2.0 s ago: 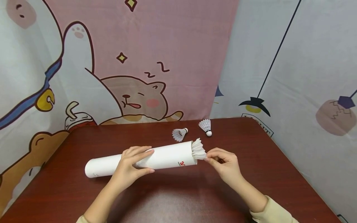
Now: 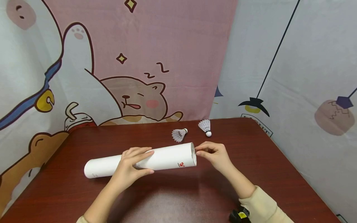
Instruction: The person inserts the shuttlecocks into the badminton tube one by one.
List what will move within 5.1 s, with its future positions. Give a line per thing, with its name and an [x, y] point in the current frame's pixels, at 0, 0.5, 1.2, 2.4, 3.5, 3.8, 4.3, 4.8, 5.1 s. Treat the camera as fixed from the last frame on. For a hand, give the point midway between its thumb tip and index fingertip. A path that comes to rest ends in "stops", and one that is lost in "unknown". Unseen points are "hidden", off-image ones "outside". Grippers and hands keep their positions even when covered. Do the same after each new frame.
white shuttlecock: [205, 128] [205, 128] [205, 128] [205, 127] [207, 136] [208, 138] [209, 135] [211, 132] [212, 130]
right hand: [201, 152] [213, 139] [214, 124] [211, 120] [216, 132] [217, 134] [221, 135] [224, 133] [227, 132]

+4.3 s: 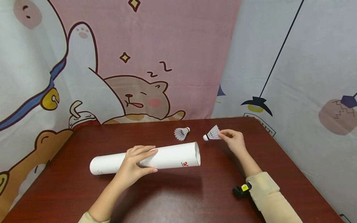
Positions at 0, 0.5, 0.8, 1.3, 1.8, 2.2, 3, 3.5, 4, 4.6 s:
white shuttlecock: [212, 134] [214, 130] [215, 129] [211, 136] [201, 145] [197, 150] hidden hidden hidden hidden
right hand: [223, 134] [227, 132] [230, 131] [227, 138] [214, 149] [203, 158] [200, 161] [200, 159] [206, 143] [198, 131]

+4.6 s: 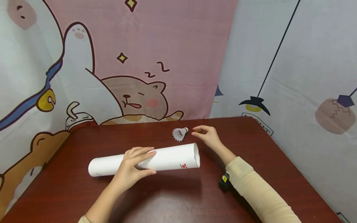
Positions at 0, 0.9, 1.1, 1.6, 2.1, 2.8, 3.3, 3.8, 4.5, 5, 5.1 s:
white shuttlecock: [180, 134] [179, 134] [179, 134] [180, 134] [182, 134] [188, 135] [195, 133] [204, 133] [214, 140] [210, 150] [207, 151]
right hand: [197, 132] [186, 131] [185, 131] [187, 132] [189, 132] [196, 129] [205, 128] [215, 127] [226, 132] [219, 140] [217, 141]

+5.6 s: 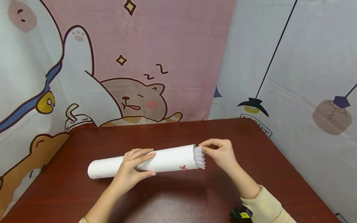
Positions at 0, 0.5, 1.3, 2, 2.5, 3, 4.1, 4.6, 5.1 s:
white shuttlecock tube: [143, 163] [143, 163] [143, 165] [142, 163] [140, 163] [131, 161] [115, 167] stops
left hand: [159, 165] [159, 166] [160, 167] [159, 165] [157, 164] [151, 161] [141, 161] stops
right hand: [205, 148] [202, 151] [197, 155] [200, 148] [206, 142] [212, 144] [221, 148] stops

